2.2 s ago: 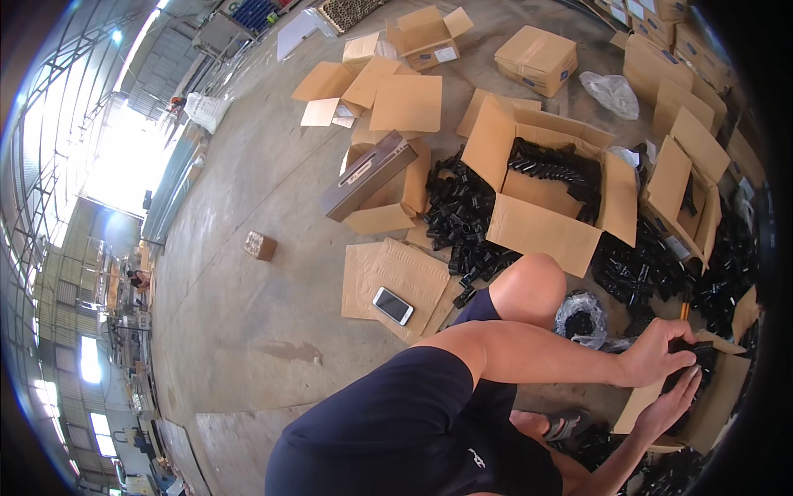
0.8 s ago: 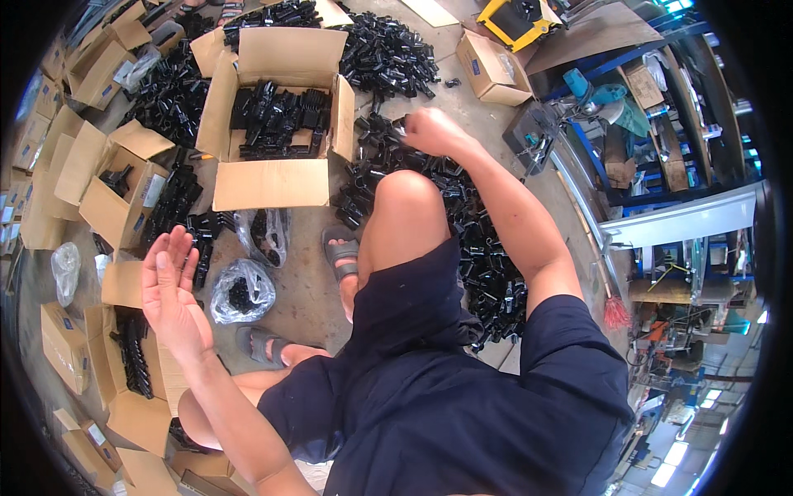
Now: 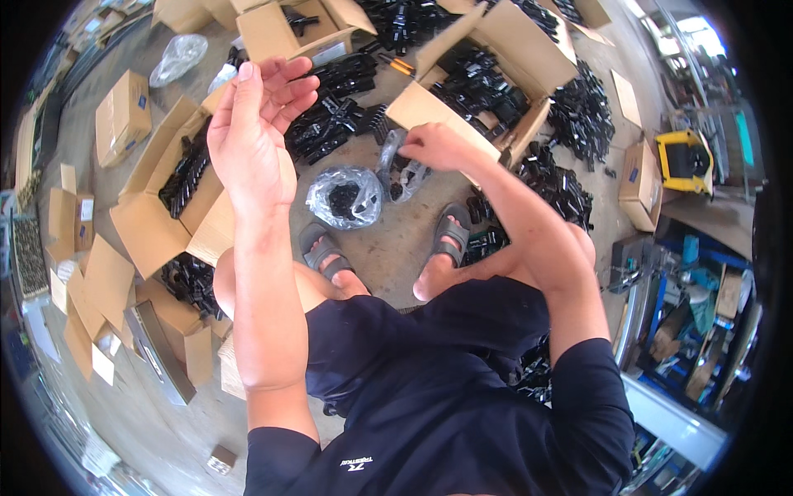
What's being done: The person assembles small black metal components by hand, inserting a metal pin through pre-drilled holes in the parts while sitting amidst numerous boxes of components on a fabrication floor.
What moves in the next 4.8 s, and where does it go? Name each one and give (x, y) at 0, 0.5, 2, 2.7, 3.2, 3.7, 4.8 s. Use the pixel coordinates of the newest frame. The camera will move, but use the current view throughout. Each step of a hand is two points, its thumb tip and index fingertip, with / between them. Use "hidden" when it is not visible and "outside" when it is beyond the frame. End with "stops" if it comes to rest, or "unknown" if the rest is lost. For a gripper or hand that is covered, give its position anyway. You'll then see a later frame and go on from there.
black metal joint half: (403, 154) hidden (449, 153) (435, 171) (432, 162) (444, 136) (403, 131)
black metal joint half: hidden hidden hidden (189, 166) (296, 138) (355, 109) (395, 127)
left hand: (251, 70)/(280, 61) (193, 87)/(208, 64) (233, 158)/(232, 160) (195, 173)/(191, 163) (274, 77)/(297, 89) (375, 105)/(365, 106) (399, 127)/(397, 124)
right hand: (404, 151)/(412, 148) (381, 149)/(393, 141) (457, 124)/(432, 122) (447, 142)/(419, 139) (448, 128)/(424, 120) (455, 118)/(439, 103) (411, 129)/(402, 108)

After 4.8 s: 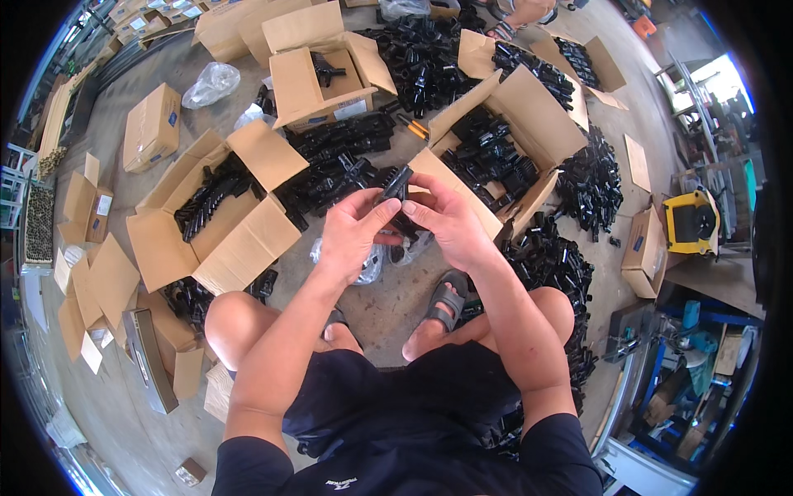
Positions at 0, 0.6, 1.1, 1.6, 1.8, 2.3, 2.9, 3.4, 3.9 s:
black metal joint half: (400, 205) (414, 199) (414, 201) (406, 199) (363, 164) (289, 150) (308, 151) (380, 180) (411, 192)
black metal joint half: (393, 200) (407, 194) (408, 196) (400, 193) (357, 161) (285, 149) (304, 149) (376, 176) (409, 188)
black metal pin: hidden hidden hidden hidden hidden hidden hidden (420, 181) (418, 198)
left hand: (395, 201)/(396, 196) (403, 205)/(402, 194) (411, 211)/(407, 192) (402, 208)/(400, 194) (356, 163)/(362, 154) (295, 162)/(287, 141) (314, 169)/(285, 144) (376, 195)/(362, 168) (406, 212)/(403, 181)
right hand: (407, 204)/(403, 181) (424, 194)/(431, 158) (419, 200)/(424, 165) (429, 192)/(428, 162) (433, 189)/(429, 180) (361, 253)/(360, 245) (353, 249)/(354, 240) (434, 184)/(431, 168) (428, 201)/(429, 192)

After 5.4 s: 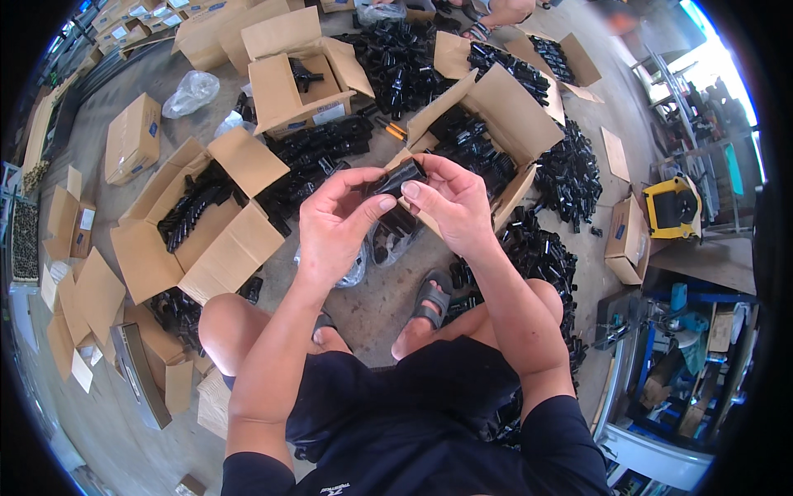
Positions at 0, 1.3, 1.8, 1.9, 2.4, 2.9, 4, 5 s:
black metal joint half: (396, 188) (315, 173) (319, 165) (325, 165) (351, 176) (367, 169) (374, 173) (377, 175)
black metal joint half: (392, 184) (311, 174) (314, 166) (320, 166) (346, 175) (361, 166) (369, 169) (371, 170)
left hand: (389, 203)/(382, 172) (289, 163)/(296, 157) (297, 161)/(302, 158) (302, 160)/(306, 156) (332, 168)/(330, 164) (356, 172)/(345, 160) (366, 178)/(356, 167) (367, 179)/(359, 169)
right hand: (407, 185)/(404, 162) (380, 254)/(380, 247) (382, 242)/(384, 241) (382, 229)/(384, 229) (394, 165)/(389, 160) (380, 171)/(377, 163) (386, 176)/(380, 177) (388, 174)/(384, 177)

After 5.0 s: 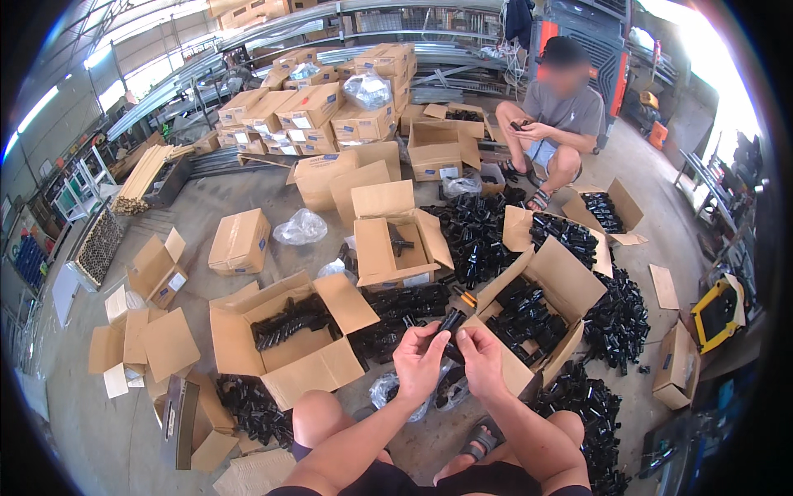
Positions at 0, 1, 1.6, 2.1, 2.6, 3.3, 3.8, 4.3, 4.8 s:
black metal joint half: (451, 334) (450, 329) (454, 331) (454, 328) (457, 330) (437, 361) (461, 332) (469, 339) (460, 342)
black metal joint half: (447, 330) (447, 326) (450, 328) (451, 325) (453, 327) (434, 358) (458, 329) (465, 338) (456, 340)
left hand: (444, 335)/(440, 328) (443, 334)/(439, 327) (443, 333)/(439, 327) (444, 334)/(440, 327) (446, 331)/(442, 325) (435, 332)/(446, 348) (446, 351)/(446, 329) (463, 358)/(464, 336) (458, 353)/(456, 334)
right hand: (459, 333)/(456, 335) (460, 336)/(460, 335) (461, 335)/(462, 334) (460, 336)/(462, 334) (464, 338)/(464, 335) (441, 372)/(439, 345) (465, 341)/(470, 319) (467, 348)/(473, 324) (468, 341)/(471, 316)

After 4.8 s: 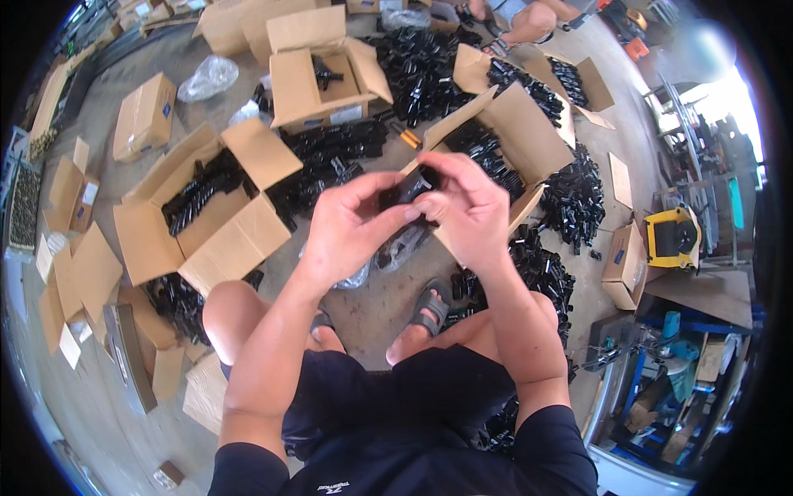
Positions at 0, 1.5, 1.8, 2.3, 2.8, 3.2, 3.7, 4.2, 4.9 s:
black metal joint half: (410, 192) (341, 175) (379, 197) (398, 198) (394, 192) (391, 191) (405, 195) (409, 199) (336, 166)
black metal joint half: (404, 188) (336, 173) (375, 194) (394, 194) (391, 188) (389, 188) (401, 189) (404, 193) (331, 167)
black metal pin: hidden (401, 161) (415, 188) (403, 200) hidden hidden hidden hidden hidden
left hand: (406, 208)/(403, 179) (341, 194)/(324, 163) (372, 218)/(364, 189) (393, 215)/(390, 188) (384, 215)/(383, 190) (383, 214)/(379, 190) (402, 210)/(395, 181) (397, 207)/(396, 181) (315, 153)/(320, 142)
right hand: (424, 191)/(427, 155) (404, 165)/(398, 157) (418, 191)/(405, 177) (419, 202)/(409, 190) (401, 212)/(393, 195) (401, 214)/(391, 192) (412, 199)/(408, 172) (413, 197)/(409, 177) (387, 245)/(389, 244)

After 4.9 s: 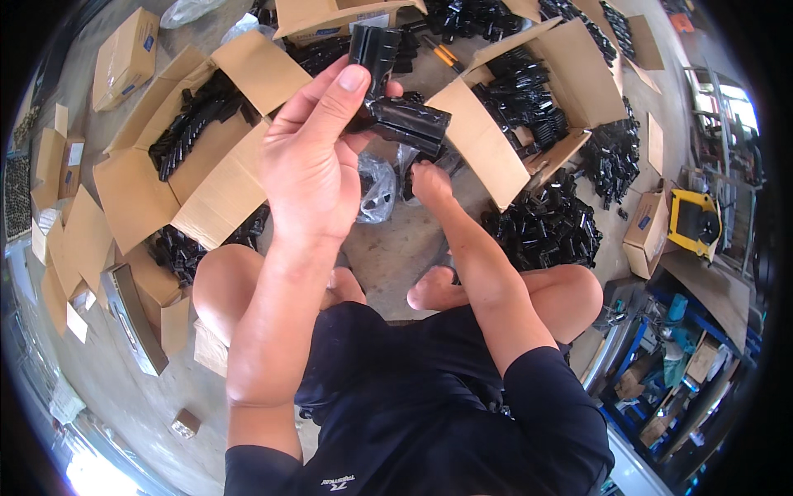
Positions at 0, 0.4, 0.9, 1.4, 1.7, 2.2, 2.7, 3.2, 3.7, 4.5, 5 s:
black metal joint half: (387, 97) (375, 91) (414, 106) (440, 119) (448, 113) (449, 107) (452, 105) (455, 111) (456, 108) stops
black metal joint half: (379, 97) (368, 92) (407, 105) (433, 118) (443, 109) (444, 101) (447, 98) (451, 103) (451, 101) stops
small metal nut: hidden hidden (461, 103) (469, 118) (471, 111) (459, 106) hidden hidden hidden hidden hidden
left hand: (355, 76)/(361, 60) (337, 76)/(355, 66) (384, 87)/(391, 76) (425, 104)/(419, 85) (429, 102)/(423, 83) (443, 109)/(429, 81) (446, 109)/(429, 83) stops
right hand: (415, 176)/(417, 175) (413, 183)/(414, 179) (466, 117)/(462, 102) (482, 120)/(479, 100) (485, 117)/(479, 102) (464, 114)/(457, 109) (468, 119)/(462, 117) stops

